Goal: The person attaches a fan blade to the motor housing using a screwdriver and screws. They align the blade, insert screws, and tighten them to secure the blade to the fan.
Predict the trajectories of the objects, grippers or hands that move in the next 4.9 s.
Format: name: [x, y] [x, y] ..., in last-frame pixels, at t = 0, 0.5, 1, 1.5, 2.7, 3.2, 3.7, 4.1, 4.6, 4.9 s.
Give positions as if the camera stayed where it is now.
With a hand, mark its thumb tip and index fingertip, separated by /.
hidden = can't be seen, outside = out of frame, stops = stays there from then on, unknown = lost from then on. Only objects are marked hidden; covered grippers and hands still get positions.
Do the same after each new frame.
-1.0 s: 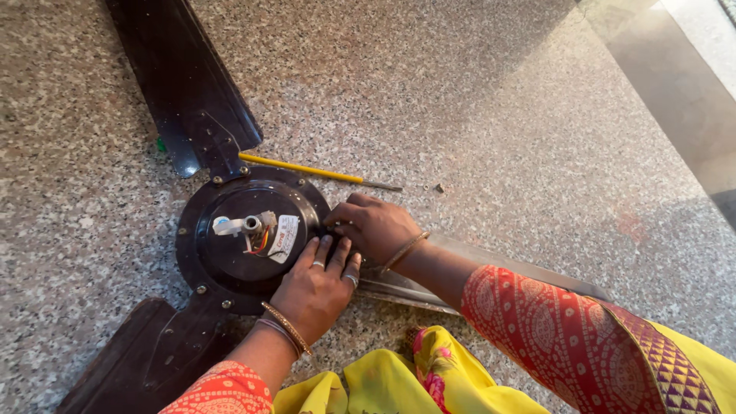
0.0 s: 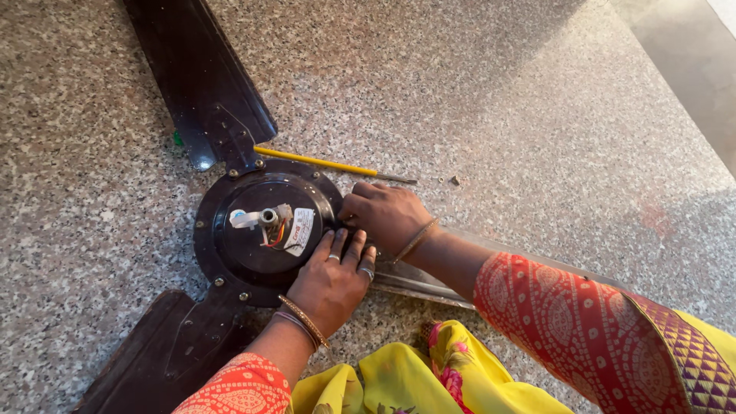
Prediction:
left hand: [354, 275]/[368, 245] [354, 274]/[368, 244] [355, 274]/[369, 244] [354, 274]/[369, 244] [355, 275]/[367, 246] [367, 272]/[367, 248] [378, 256]/[382, 230] [388, 238]/[393, 202] [397, 214]/[396, 187] [396, 211]/[395, 182]
right hand: [354, 225]/[347, 215] [347, 226]/[346, 213] [348, 225]/[350, 211] [349, 224]/[349, 213] [398, 309]/[382, 239] [395, 293]/[383, 236] [405, 240]/[398, 215] [443, 194]/[435, 168] [452, 191]/[450, 186] [457, 199]/[458, 189]

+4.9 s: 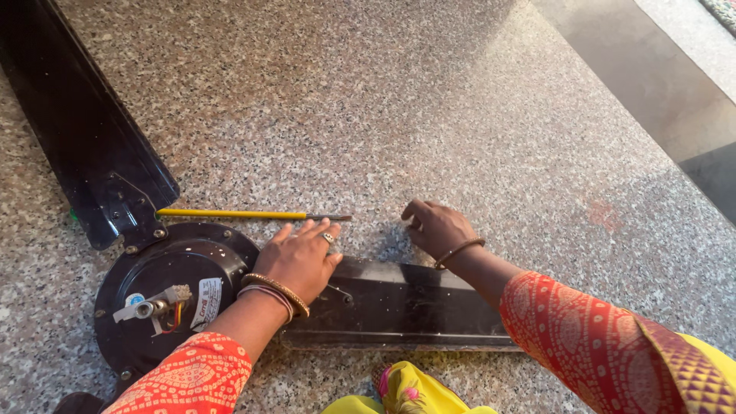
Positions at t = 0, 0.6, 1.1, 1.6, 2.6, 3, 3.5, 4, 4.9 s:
small metal screw: hidden [346, 239] [333, 234] [321, 223] [323, 242] [316, 258] [300, 281] [291, 290] [288, 296]
tiny metal washer: hidden hidden hidden hidden [372, 235] [339, 254] [311, 277] [301, 287] [290, 297]
left hand: [340, 254]/[336, 223] [347, 250]/[349, 231] [334, 239]/[330, 229] [322, 231]/[318, 224] [323, 248]/[322, 239] [316, 265]/[316, 254] [299, 286]/[301, 272] [293, 295]/[294, 281] [289, 299]/[295, 289]
right hand: [407, 227]/[406, 217] [357, 237]/[357, 219] [380, 219]/[369, 203] [392, 219]/[376, 215] [379, 236]/[377, 234] [348, 250]/[346, 247] [324, 277]/[323, 268] [315, 290]/[312, 280] [307, 301]/[310, 287]

